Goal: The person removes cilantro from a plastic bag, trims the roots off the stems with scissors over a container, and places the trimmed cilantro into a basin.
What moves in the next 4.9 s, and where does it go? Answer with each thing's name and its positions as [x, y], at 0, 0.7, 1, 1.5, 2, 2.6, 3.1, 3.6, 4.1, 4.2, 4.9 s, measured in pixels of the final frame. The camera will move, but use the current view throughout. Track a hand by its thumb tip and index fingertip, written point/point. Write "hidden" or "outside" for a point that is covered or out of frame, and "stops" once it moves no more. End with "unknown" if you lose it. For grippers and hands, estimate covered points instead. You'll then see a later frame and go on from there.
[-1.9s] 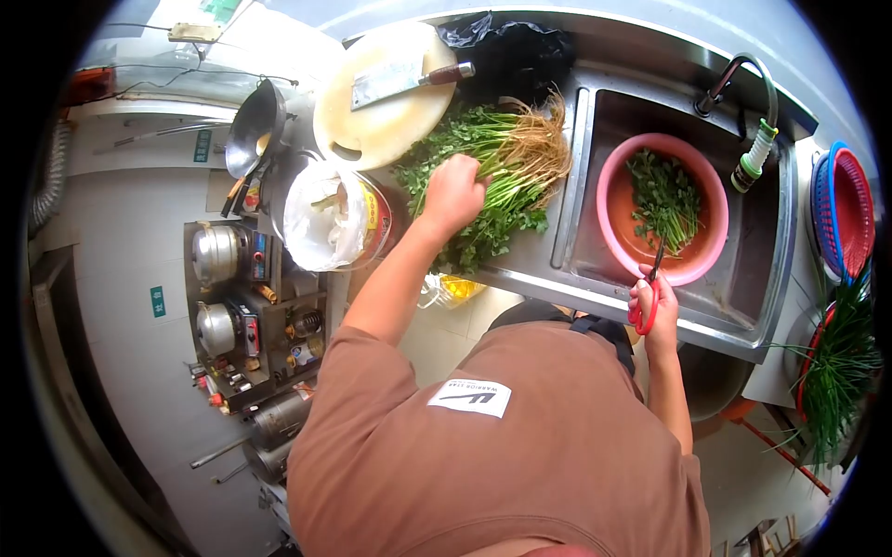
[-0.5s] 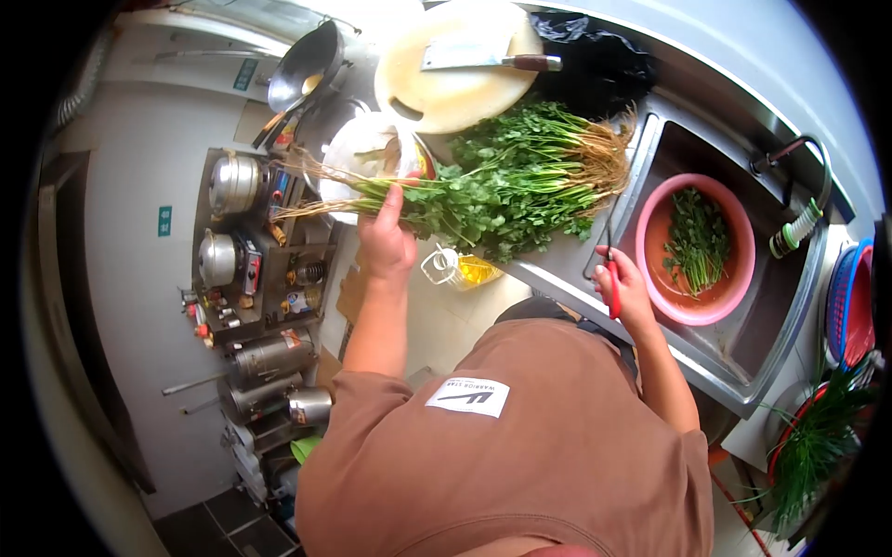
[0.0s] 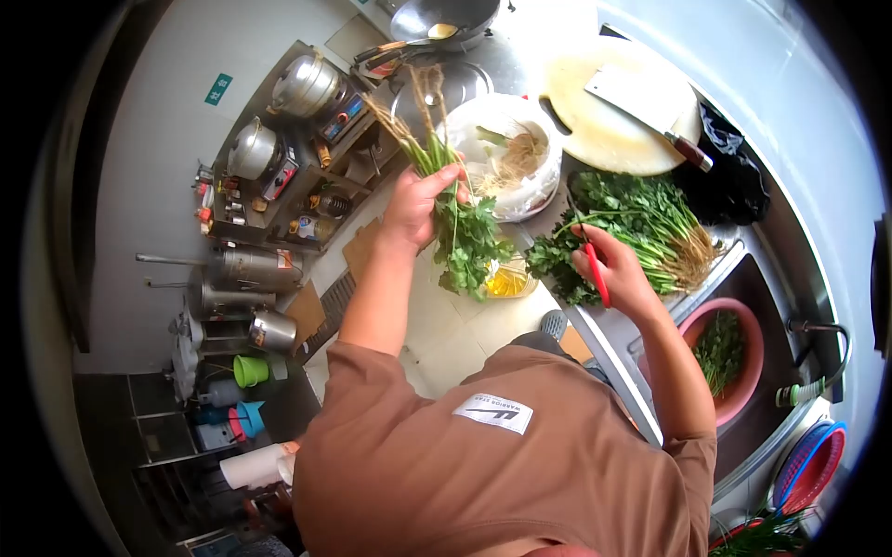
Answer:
red-handled scissors: [591, 259] [500, 170] [496, 166] [493, 161] [501, 172] [497, 172] [491, 180] [489, 178] [490, 179] [490, 177] [494, 185]
bunch of cilantro: [449, 195] [471, 186] [471, 190] [464, 192] [458, 192] [460, 190] [446, 180] [448, 184] [448, 186] [448, 186] [431, 187]
left hand: [455, 167]/[461, 158] [463, 151]/[468, 148] [465, 146]/[469, 146] [460, 153]/[465, 154] [458, 156]/[458, 157] [457, 153]/[451, 148] [444, 149]/[443, 143] [451, 157]/[450, 151] [452, 159]/[452, 154] [454, 161]/[453, 156] [438, 157]/[437, 154]
right hand: [573, 257]/[577, 234] [482, 172]/[493, 175] [477, 166]/[487, 171] [482, 162]/[493, 178] [492, 178]/[501, 179] [487, 176]/[497, 185] [479, 184]/[487, 185] [484, 178]/[491, 180] [479, 181]/[488, 176] [479, 179]/[489, 181] [476, 187]/[485, 192]

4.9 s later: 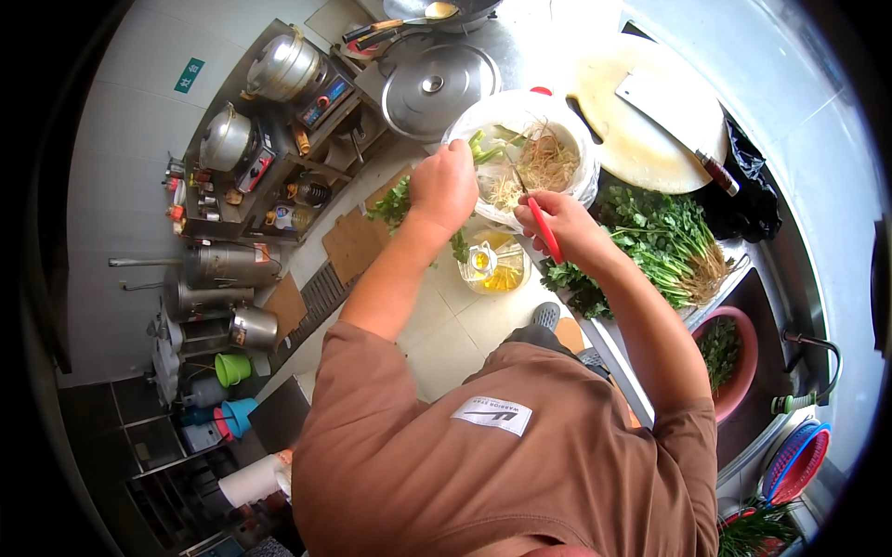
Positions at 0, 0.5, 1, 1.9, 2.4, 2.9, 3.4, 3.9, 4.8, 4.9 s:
red-handled scissors: [532, 206] [546, 214] [690, 394] [707, 433] [694, 425] [687, 411] [684, 388] [649, 312] [538, 188] [536, 185]
bunch of cilantro: [435, 187] [425, 203] [582, 260] [715, 366] [715, 366] [715, 366] [715, 366] [715, 366] hidden hidden
bunch of cilantro: hidden hidden hidden [658, 283] [661, 279] [662, 261] [630, 261] [529, 239] [474, 194] [473, 193]
left hand: [461, 164]/[460, 160] [440, 152]/[434, 145] [699, 302]/[711, 276] [661, 280]/[671, 273] [654, 284]/[671, 271] [656, 269]/[661, 256] [632, 239]/[641, 212] [553, 221]/[545, 196] [499, 164]/[504, 157] [495, 156]/[500, 150]
right hand: [516, 209]/[519, 211] [537, 204]/[526, 219] [693, 390]/[679, 379] [712, 428]/[708, 419] [695, 420]/[690, 410] [690, 405]/[684, 395] [684, 381]/[678, 371] [634, 316]/[630, 292] [524, 196]/[534, 206] [522, 193]/[533, 205]

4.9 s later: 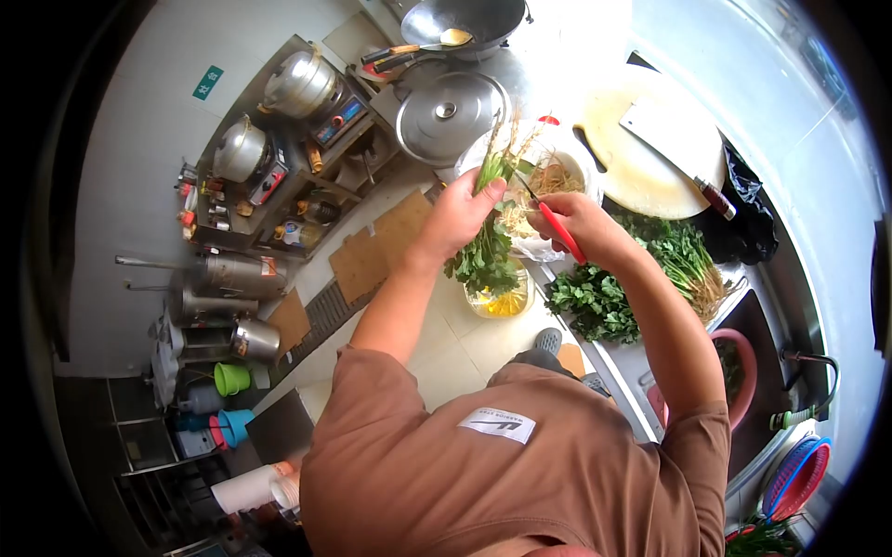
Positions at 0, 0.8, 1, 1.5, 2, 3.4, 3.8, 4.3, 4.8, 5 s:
red-handled scissors: [544, 210] [532, 206] [532, 204] [537, 205] [545, 212] [676, 514] [691, 475] [678, 456] [678, 454] [679, 444]
bunch of cilantro: [485, 216] [478, 231] [478, 230] [468, 219] [482, 201] [727, 394] [718, 391] stops
bunch of cilantro: hidden hidden hidden hidden hidden hidden hidden [658, 319] [683, 312] [674, 319]
left hand: [507, 182]/[511, 177] [500, 178]/[511, 185] [498, 176]/[510, 184] [494, 178]/[484, 181] [495, 189]/[481, 191] [698, 447]/[725, 439] [680, 319]/[680, 315] [657, 330]/[664, 323] [678, 322]/[683, 309] [683, 306]/[688, 281]
right hand: [531, 217]/[540, 229] [516, 209]/[520, 214] [517, 208]/[526, 218] [531, 208]/[539, 211] [520, 202]/[526, 216] [681, 511]/[679, 502] [693, 470]/[689, 462] [678, 450]/[676, 443] [678, 448]/[676, 440] [678, 437]/[676, 429]

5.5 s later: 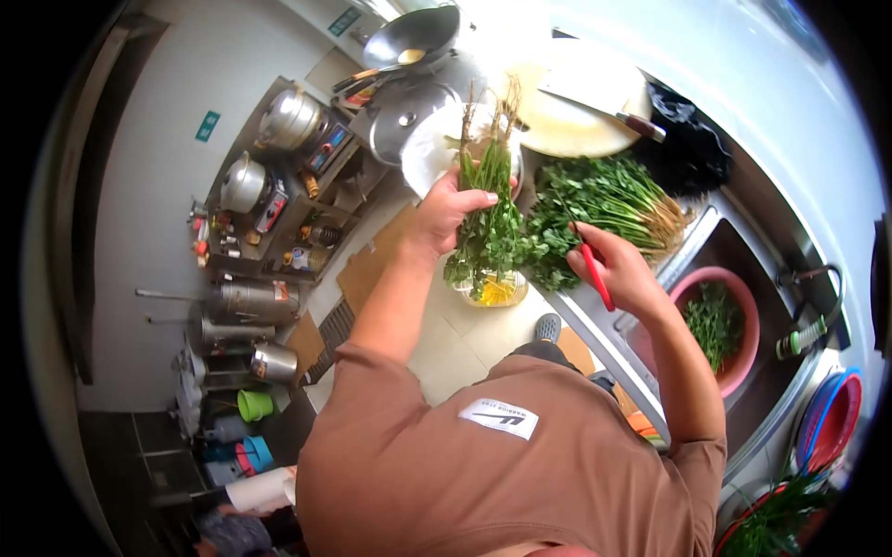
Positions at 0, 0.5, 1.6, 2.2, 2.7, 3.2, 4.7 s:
red-handled scissors: [585, 253] [460, 176] [443, 168] [528, 209] [690, 437] [696, 440] [663, 385]
bunch of cilantro: [486, 209] [438, 205] [430, 204] [392, 185] [699, 308] [706, 329] [706, 329]
left hand: [495, 197]/[502, 164] [418, 175]/[428, 152] [430, 166]/[431, 168] [350, 142]/[350, 130] [721, 369]/[742, 367] [670, 300]/[673, 298] [568, 221]/[573, 212]
right hand: [570, 258]/[577, 230] [441, 181]/[460, 187] [432, 168]/[448, 172] [515, 202]/[512, 208] [692, 428]/[686, 419] [701, 433]/[697, 424] [659, 376]/[656, 370]

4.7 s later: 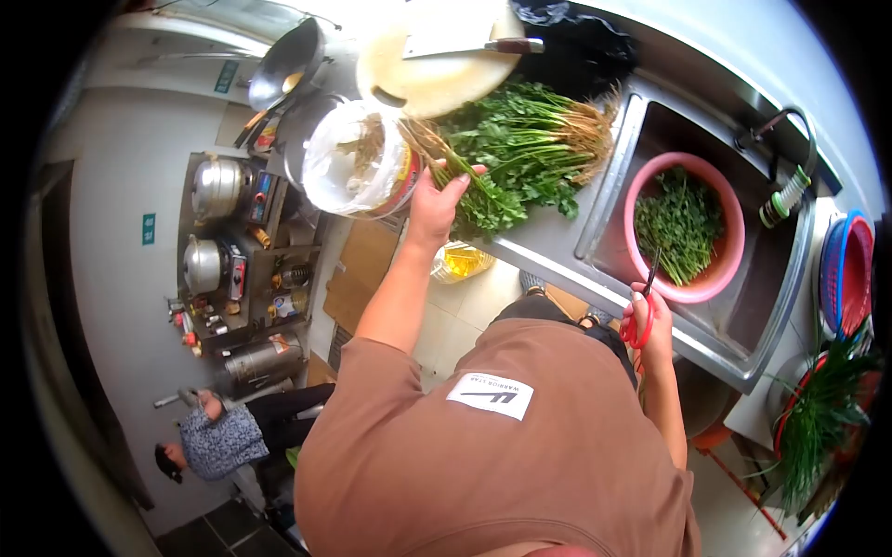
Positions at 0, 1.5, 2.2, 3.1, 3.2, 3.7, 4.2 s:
red-handled scissors: [645, 301] [335, 186] [474, 216] [701, 350] [699, 333] [652, 349] [661, 343]
bunch of cilantro: [463, 184] [349, 208] [340, 222] [682, 222] stops
left hand: [465, 176]/[467, 164] [316, 185]/[316, 185] [303, 198]/[303, 178] [582, 187]/[582, 183] [552, 184]/[552, 181] [537, 194]/[542, 185] [518, 199]/[528, 187]
right hand: [636, 293]/[632, 286] [326, 192]/[345, 188] [454, 216]/[461, 213] [701, 341]/[697, 332] [696, 326]/[693, 316] [658, 324]/[657, 316] [652, 339]/[649, 338]

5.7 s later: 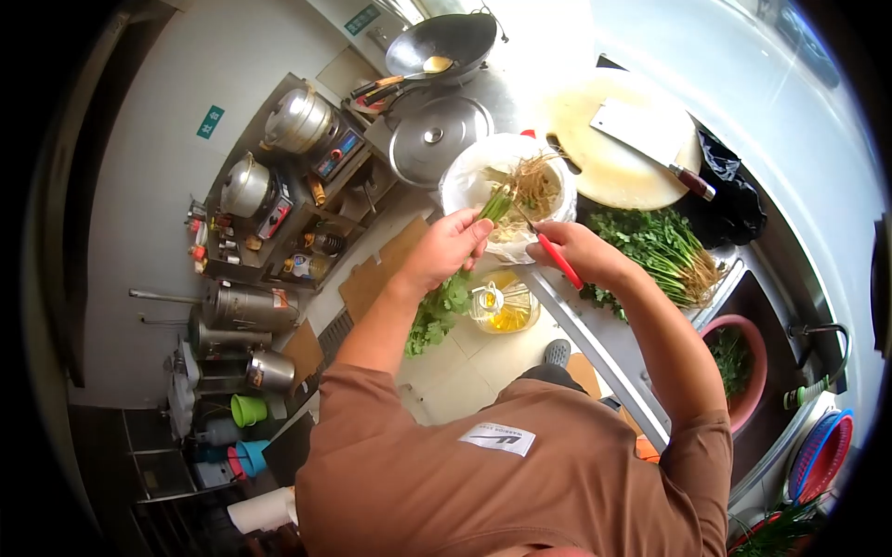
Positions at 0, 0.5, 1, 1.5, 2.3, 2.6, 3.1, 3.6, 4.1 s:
red-handled scissors: [544, 242] [515, 226] [521, 241] [663, 375] [694, 491] [701, 466] [687, 459] [682, 462] [684, 445]
bunch of cilantro: [460, 265] [439, 264] [447, 255] [510, 253] [715, 378] stops
left hand: [487, 220]/[497, 229] [464, 219]/[469, 230] [484, 229]/[478, 230] [599, 276]/[605, 247] [719, 324]/[721, 322] [656, 267]/[661, 262] [669, 266]/[679, 258] [660, 255]/[673, 239] [658, 271]/[660, 249]
right hand: [531, 247]/[534, 244] [503, 231]/[517, 248] [507, 245]/[509, 244] [658, 371]/[645, 370] [697, 486]/[692, 478] [703, 460]/[698, 453] [689, 450]/[685, 444] [684, 454]/[680, 448] [685, 437]/[680, 431]

